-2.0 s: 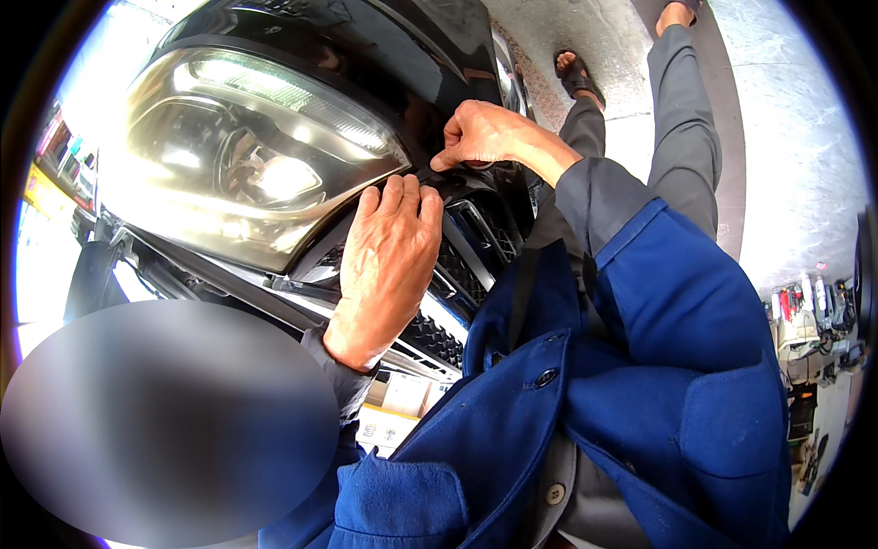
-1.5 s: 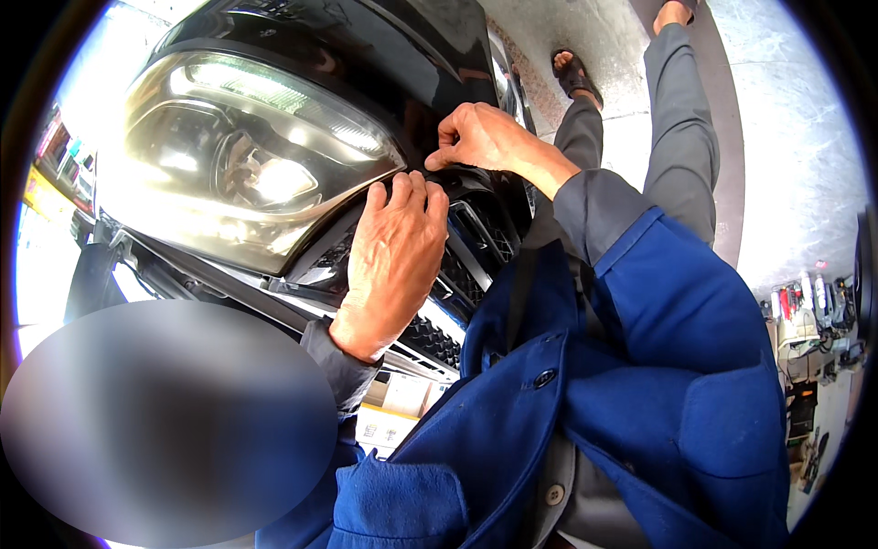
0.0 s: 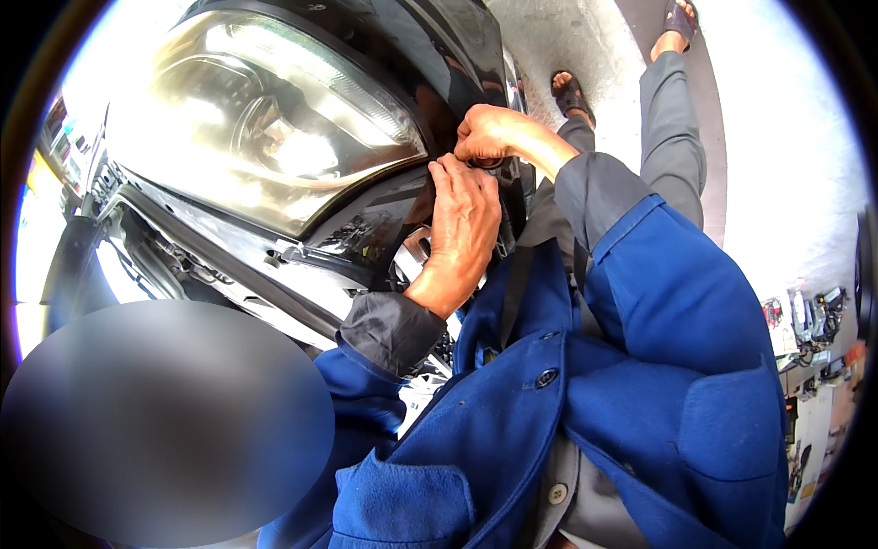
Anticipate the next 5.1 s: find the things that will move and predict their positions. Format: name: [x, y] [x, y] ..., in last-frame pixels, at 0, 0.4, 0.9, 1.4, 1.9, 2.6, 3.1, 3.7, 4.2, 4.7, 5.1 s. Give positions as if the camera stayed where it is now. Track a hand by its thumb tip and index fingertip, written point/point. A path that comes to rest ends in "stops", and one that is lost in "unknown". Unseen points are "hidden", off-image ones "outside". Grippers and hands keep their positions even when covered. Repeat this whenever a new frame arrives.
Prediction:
roll of black electrical tape: [486, 161] [513, 156] [548, 151] [503, 165] [504, 168] hidden hidden [630, 187] hidden hidden hidden
left hand: [483, 202]/[466, 169] [486, 209]/[465, 174] [541, 276]/[541, 238] [371, 256]/[363, 231] [442, 232]/[428, 183] [491, 191]/[454, 166] [480, 215]/[453, 168] [467, 180]/[451, 168] [445, 178]/[408, 129] [328, 172]/[235, 174] [274, 124]/[187, 147]
right hand: [460, 159]/[470, 157] [602, 189]/[601, 182] [528, 139]/[544, 145] [434, 160]/[496, 162] [447, 158]/[501, 164] [580, 160]/[600, 172] [599, 168]/[615, 183] [618, 163]/[631, 180] [655, 153]/[659, 168] [676, 147]/[680, 159] [708, 148]/[708, 164]

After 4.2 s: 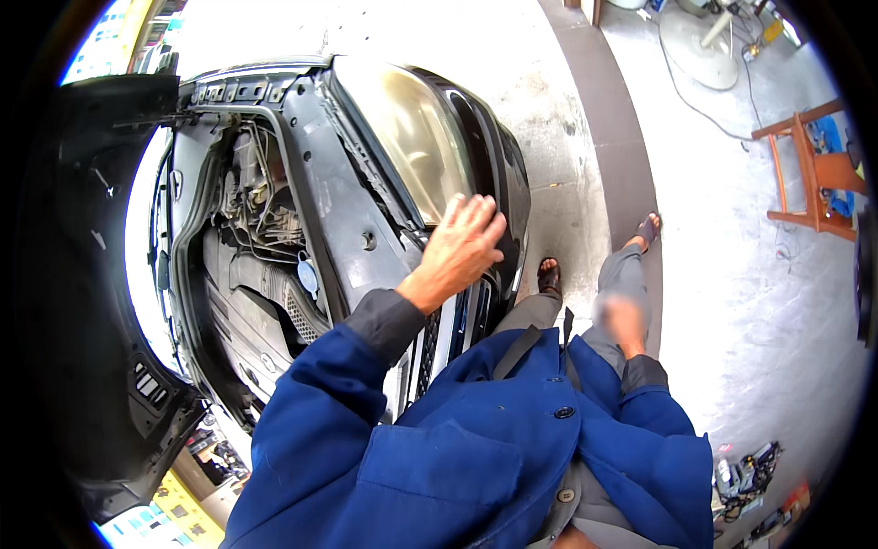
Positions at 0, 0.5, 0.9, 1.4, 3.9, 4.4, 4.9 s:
left hand: [494, 257]/[494, 219] [443, 216]/[407, 174] [438, 172]/[388, 138] [404, 124]/[358, 104] unknown
right hand: [604, 297]/[605, 312] [619, 294]/[621, 306] [640, 295]/[639, 308] [657, 310]/[645, 316] outside unknown

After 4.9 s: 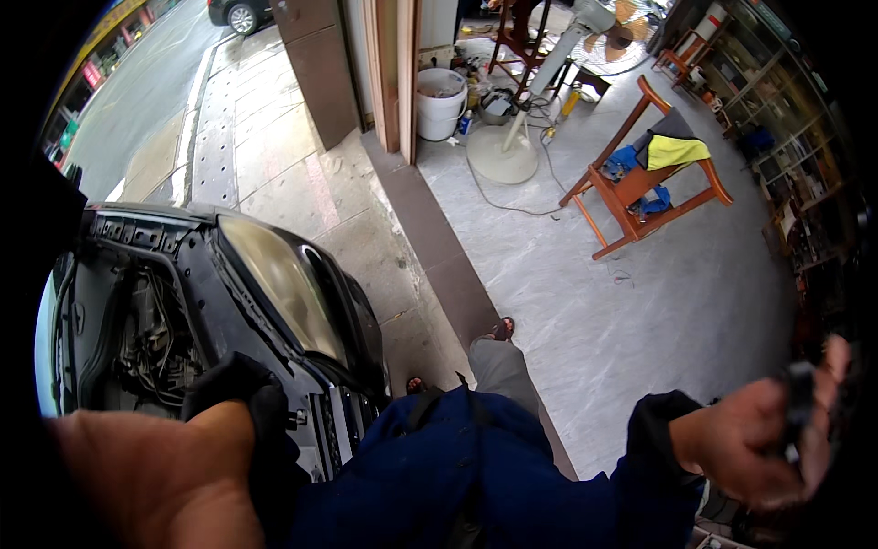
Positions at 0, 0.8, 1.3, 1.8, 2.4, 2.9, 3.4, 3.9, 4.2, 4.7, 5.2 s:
roll of black electrical tape: [797, 409] [490, 327] [513, 353] [521, 372] [522, 361] [543, 429] [552, 485] [566, 494] [570, 515] outside outside
left hand: [234, 545]/[115, 514] [470, 332]/[464, 332] [501, 352]/[499, 350] [511, 379]/[512, 377] [521, 368]/[521, 364] [544, 441]/[539, 433] [557, 488]/[546, 483] [574, 494]/[567, 492] [577, 513]/[574, 510] outside outside
right hand: [773, 506]/[805, 420] [494, 319]/[483, 319] [515, 344]/[496, 348] [531, 370]/[498, 372] [529, 357]/[513, 365] [550, 428]/[528, 441] [566, 485]/[548, 501] [574, 491]/[561, 506] [579, 514]/[568, 528] outside outside

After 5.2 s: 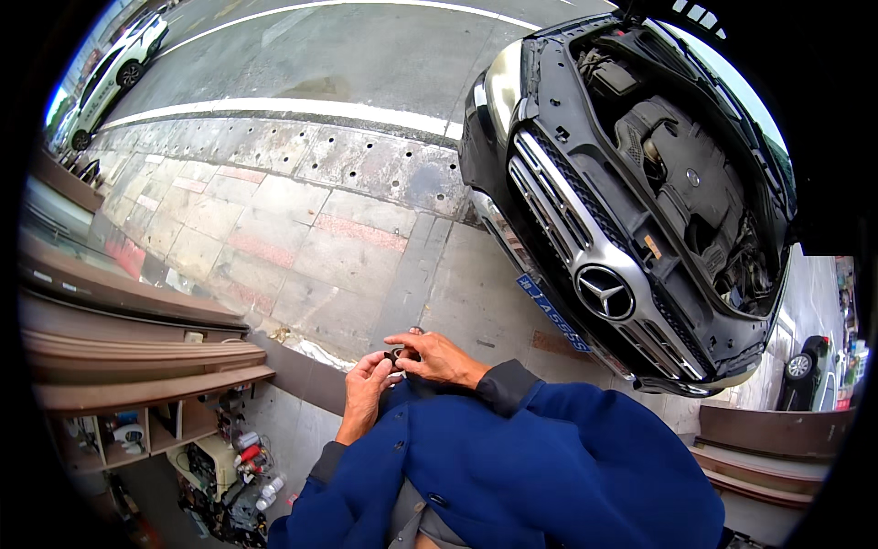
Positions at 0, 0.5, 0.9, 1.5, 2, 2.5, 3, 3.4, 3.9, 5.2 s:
roll of black electrical tape: [399, 355] [340, 253] [326, 199] [345, 152] [358, 107] [394, 101] [444, 100] [493, 127] [505, 142] [503, 140]
left hand: [386, 360]/[388, 354] [331, 258]/[331, 256] [320, 198]/[321, 199] [340, 149]/[339, 147] [346, 103]/[346, 100] [392, 96]/[393, 94] [447, 91]/[449, 86] [516, 99]/[519, 96] [530, 117]/[533, 116] [525, 127]/[547, 130]
right hand: [400, 363]/[388, 339] [342, 258]/[336, 237] [323, 199]/[330, 185] [344, 152]/[346, 153] [350, 101]/[353, 103] [392, 96]/[395, 100] [443, 102]/[451, 110] [500, 117]/[497, 128] [516, 132]/[509, 144] [512, 129]/[509, 141]

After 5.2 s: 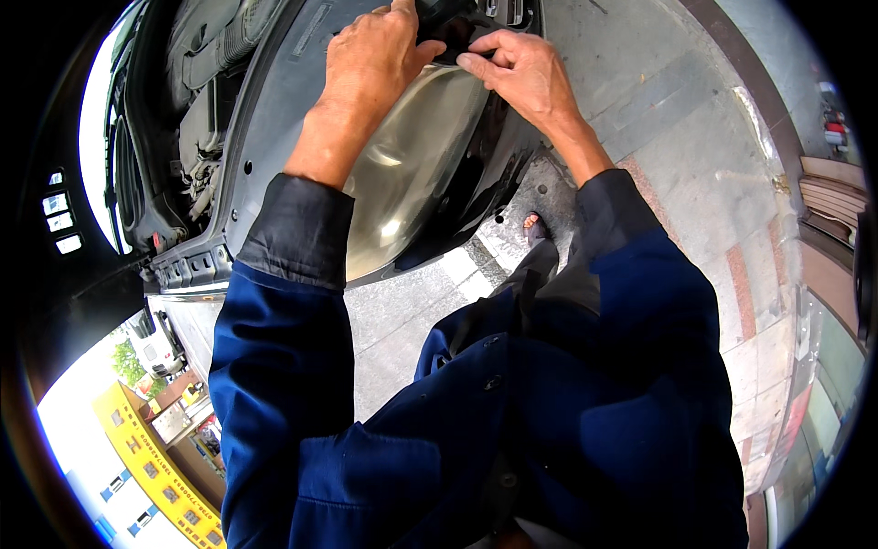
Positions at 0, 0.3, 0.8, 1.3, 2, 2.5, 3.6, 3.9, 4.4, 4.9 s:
roll of black electrical tape: [494, 60] [511, 78] [518, 81] [524, 84] hidden hidden hidden hidden hidden [623, 201]
left hand: [433, 45]/[398, 9] [430, 48]/[392, 5] [435, 49]/outside [452, 48]/outside [482, 35]/outside [501, 45]/outside [500, 41]/[495, 27] [512, 41]/[497, 26] [514, 32]/[509, 19] [594, 230]/[571, 206]
right hand: [461, 64]/[479, 59] [479, 77]/[506, 78] [460, 64]/[501, 68] [487, 81]/[510, 79] [479, 63]/[508, 63] [491, 67]/[520, 67] [505, 68]/[508, 68] [555, 69]/[560, 74] [668, 274]/[672, 286] [623, 200]/[618, 201]

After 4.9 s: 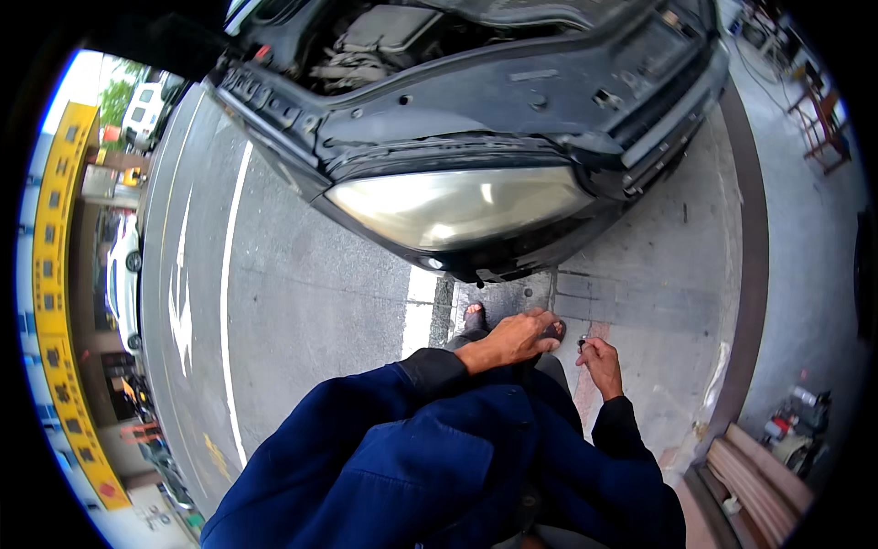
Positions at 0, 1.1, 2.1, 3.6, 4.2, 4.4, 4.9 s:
roll of black electrical tape: [583, 346] [353, 270] [335, 216] [327, 215] [317, 206] stops
left hand: [555, 347]/[553, 322] [341, 273]/[340, 272] [350, 185]/[352, 178] [354, 187]/[356, 174] [347, 190]/[353, 175] [347, 192]/[356, 172] [338, 193]/[348, 170]
right hand: [584, 345]/[579, 344] [352, 279]/[369, 254] [345, 199]/[344, 212] [339, 212]/[335, 211] [333, 195]/[324, 205] stops

